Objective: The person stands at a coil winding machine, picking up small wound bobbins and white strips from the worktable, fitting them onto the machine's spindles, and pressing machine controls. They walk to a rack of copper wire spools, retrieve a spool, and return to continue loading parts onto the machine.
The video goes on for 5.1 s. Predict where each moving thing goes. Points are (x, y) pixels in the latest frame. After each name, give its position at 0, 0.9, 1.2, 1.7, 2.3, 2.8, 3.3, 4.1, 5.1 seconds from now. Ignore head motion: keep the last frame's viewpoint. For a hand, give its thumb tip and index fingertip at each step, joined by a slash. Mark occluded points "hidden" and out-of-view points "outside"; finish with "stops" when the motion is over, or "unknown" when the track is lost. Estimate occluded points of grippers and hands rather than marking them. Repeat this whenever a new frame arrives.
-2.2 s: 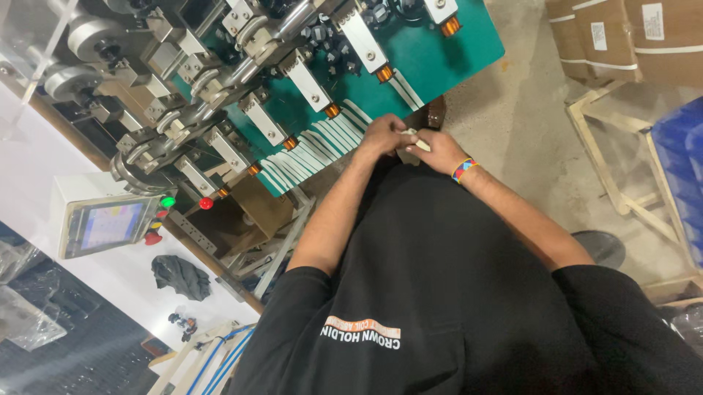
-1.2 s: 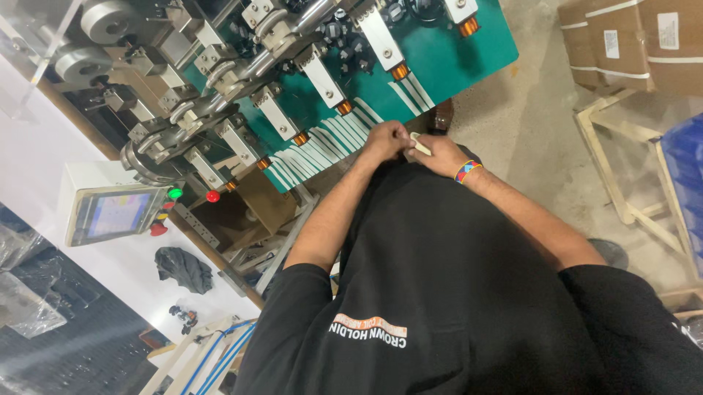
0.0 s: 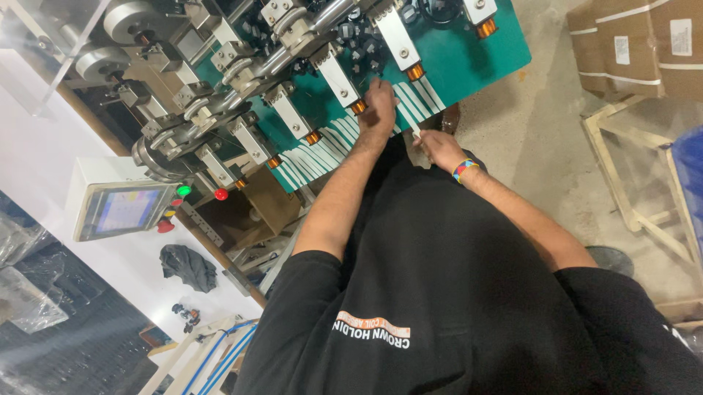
masking tape roll: (418, 151) (419, 154) (417, 155) (415, 150) (417, 148) (447, 116) (296, 99) stops
white tape strip: (409, 121) (399, 105) (399, 105) (399, 105) (399, 105) (399, 105) (399, 105) hidden hidden
white tape strip: hidden (405, 125) (390, 110) (390, 110) (390, 110) (390, 110) (390, 110) hidden hidden
white tape strip: hidden hidden hidden (397, 134) (385, 117) (372, 117) (372, 117) hidden hidden
left hand: (402, 91)/(394, 87) (392, 90)/(388, 89) (394, 93)/(380, 75) (407, 129)/(394, 121) (387, 105)/(377, 88) (366, 225)/(357, 224) (383, 221)/(382, 217) (344, 192)/(343, 189) outside
right hand: (417, 127)/(411, 142) (416, 132)/(411, 147) (404, 130)/(406, 143) (402, 151)/(407, 151) (406, 135)/(413, 146) (440, 136)/(443, 130) (382, 146)/(371, 133) outside outside

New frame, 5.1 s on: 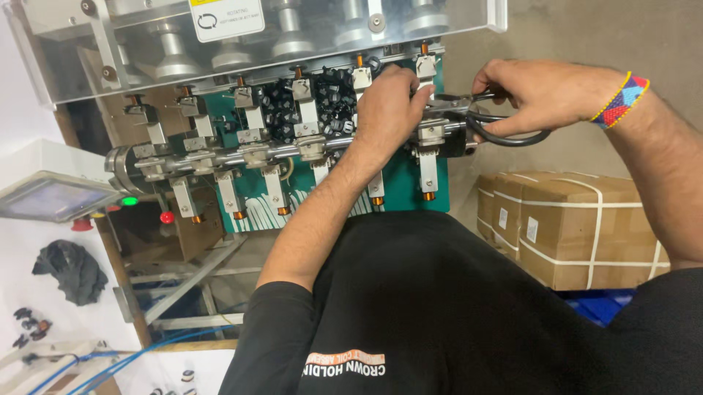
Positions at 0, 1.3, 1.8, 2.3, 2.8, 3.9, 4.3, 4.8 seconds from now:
black-handled scissors: (478, 113) (406, 125) (428, 178) (349, 135) (366, 186) (295, 197) (241, 148) (254, 204)
left hand: (427, 88)/(414, 91) (359, 96)/(350, 99) (389, 92)/(383, 88) (304, 105)/(297, 108) (335, 106)/(329, 102) (272, 118)/(269, 115) (201, 119)/(197, 122) (225, 123)/(220, 118)
right hand: (481, 135)/(482, 90) (421, 142)/(412, 102) (442, 191)/(423, 158) (364, 154)/(356, 113) (377, 201)/(364, 166) (303, 211)/(297, 177) (254, 170)/(246, 128) (262, 219)/(254, 187)

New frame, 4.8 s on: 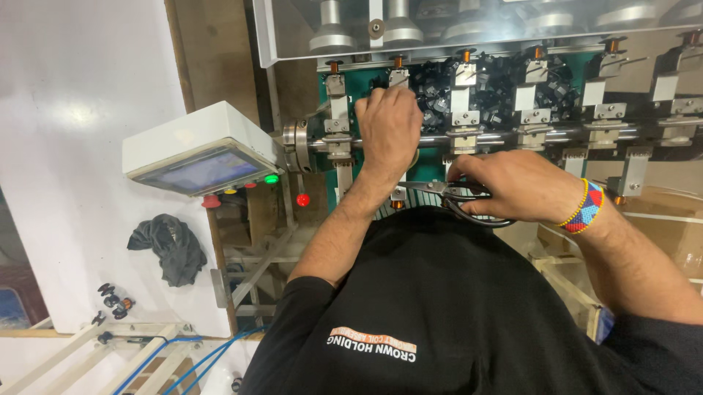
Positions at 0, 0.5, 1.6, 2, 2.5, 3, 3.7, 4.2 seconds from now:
black-handled scissors: (450, 193) (386, 124) (530, 166) hidden hidden hidden hidden hidden
copper-wound black bobbin: (618, 201) (618, 201) (618, 201) (618, 201) (618, 201) (618, 201) (576, 215) (482, 260)
left hand: (419, 102)/(415, 96) (328, 96)/(320, 98) (375, 96)/(370, 97) (560, 177)/(563, 162) (598, 173)/(604, 171) (523, 191)/(515, 199) (527, 231)/(524, 221) (459, 249)/(465, 230)
right hand: (461, 210)/(450, 174) (401, 152)/(399, 107) (527, 178)/(537, 167) (509, 165)/(510, 155) (547, 227)/(548, 215) (583, 181)/(557, 171) (555, 191)/(542, 208) (475, 222)/(473, 249)

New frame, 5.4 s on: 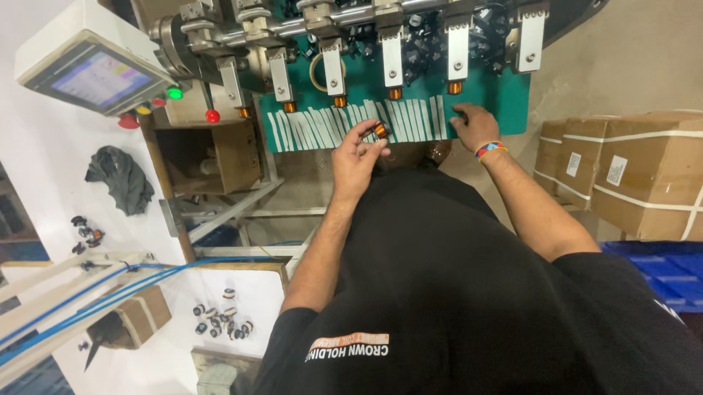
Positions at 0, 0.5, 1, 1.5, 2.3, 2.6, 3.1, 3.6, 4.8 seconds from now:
copper-wound black bobbin: (379, 131) (384, 144) (374, 143) (347, 154) (368, 149) (417, 148) (484, 103) hidden (484, 99)
copper-wound black bobbin: (455, 87) (455, 87) (455, 87) (455, 87) (455, 87) (455, 87) (455, 87) (455, 87) (356, 146)
white tape strip: (442, 116) (439, 121) (387, 169) (347, 153) hidden hidden hidden hidden hidden
left hand: (382, 144)/(375, 123) (388, 156)/(381, 134) (377, 153)/(380, 129) (344, 149)/(357, 139) (371, 160)/(366, 121) (422, 151)/(416, 129) (432, 77)/(442, 64) (444, 99)/(444, 102) (361, 156)/(367, 137)
right hand: (445, 118)/(447, 106) (430, 121)/(431, 120) (388, 141)/(389, 121) (369, 158)/(369, 153) (379, 147)/(379, 140) (426, 156)/(427, 141) (480, 116)/(483, 97) (457, 86)/(441, 89) (372, 158)/(377, 158)

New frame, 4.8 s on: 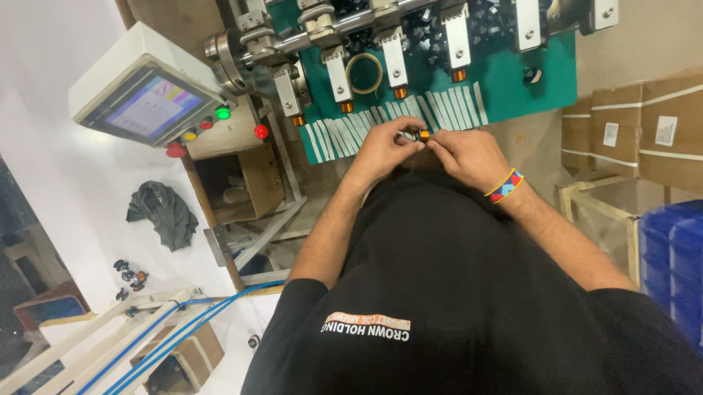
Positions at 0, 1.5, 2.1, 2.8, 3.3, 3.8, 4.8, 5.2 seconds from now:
copper-wound black bobbin: (420, 135) (457, 113) (424, 135) (432, 130) (495, 108) (506, 82) stops
copper-wound black bobbin: (458, 75) (458, 75) (458, 75) (458, 75) (458, 75) (458, 75) (405, 104) (431, 131)
white tape strip: (480, 103) (467, 140) (419, 138) hidden hidden hidden hidden hidden
left hand: (417, 148)/(420, 128) (451, 130)/(450, 100) (412, 136)/(424, 128) (436, 138)/(434, 112) (464, 73)/(441, 63) (402, 99)/(398, 98) (410, 118)/(406, 93) (427, 144)/(430, 122)
right hand: (434, 146)/(437, 146) (457, 117)/(450, 100) (440, 134)/(438, 129) (443, 123)/(442, 117) (489, 112)/(492, 101) (478, 110)/(475, 99) (434, 130)/(427, 142) (448, 127)/(449, 129)

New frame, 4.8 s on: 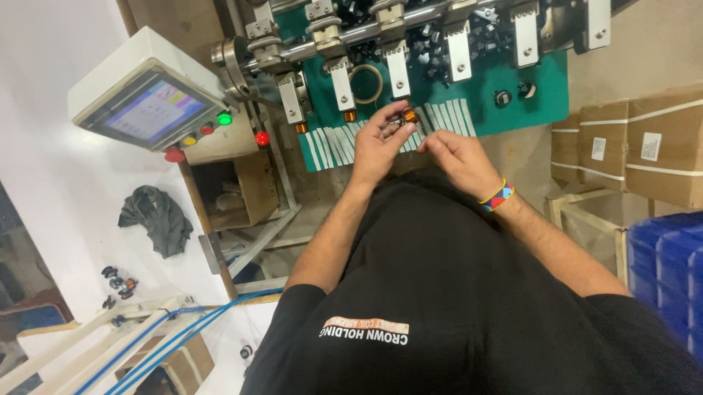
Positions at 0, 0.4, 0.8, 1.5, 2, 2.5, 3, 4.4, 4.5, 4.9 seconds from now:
copper-wound black bobbin: (406, 116) (431, 143) (444, 116) (436, 131) (438, 143) (421, 148) (446, 142) (505, 84) stops
copper-wound black bobbin: (349, 115) (349, 115) (349, 115) (349, 115) (349, 115) (349, 115) (349, 115) (401, 101) (400, 116) (419, 153)
white tape strip: (468, 117) (468, 117) (468, 117) (456, 154) (443, 159) (417, 150) hidden hidden hidden hidden
left hand: (411, 130)/(407, 106) (427, 156)/(430, 134) (443, 129)/(435, 108) (438, 140)/(428, 120) (435, 152)/(438, 131) (406, 143)/(421, 137) (448, 153)/(446, 111) (381, 125)/(381, 128) (398, 127)/(396, 129) (418, 163)/(422, 137)
right hand: (434, 142)/(427, 154) (447, 140)/(448, 142) (452, 145)/(448, 140) (464, 144)/(461, 138) (448, 156)/(447, 139) (433, 141)/(432, 135) (454, 133)/(454, 130) (409, 106)/(401, 104) (405, 98)/(397, 110) (429, 129)/(435, 157)

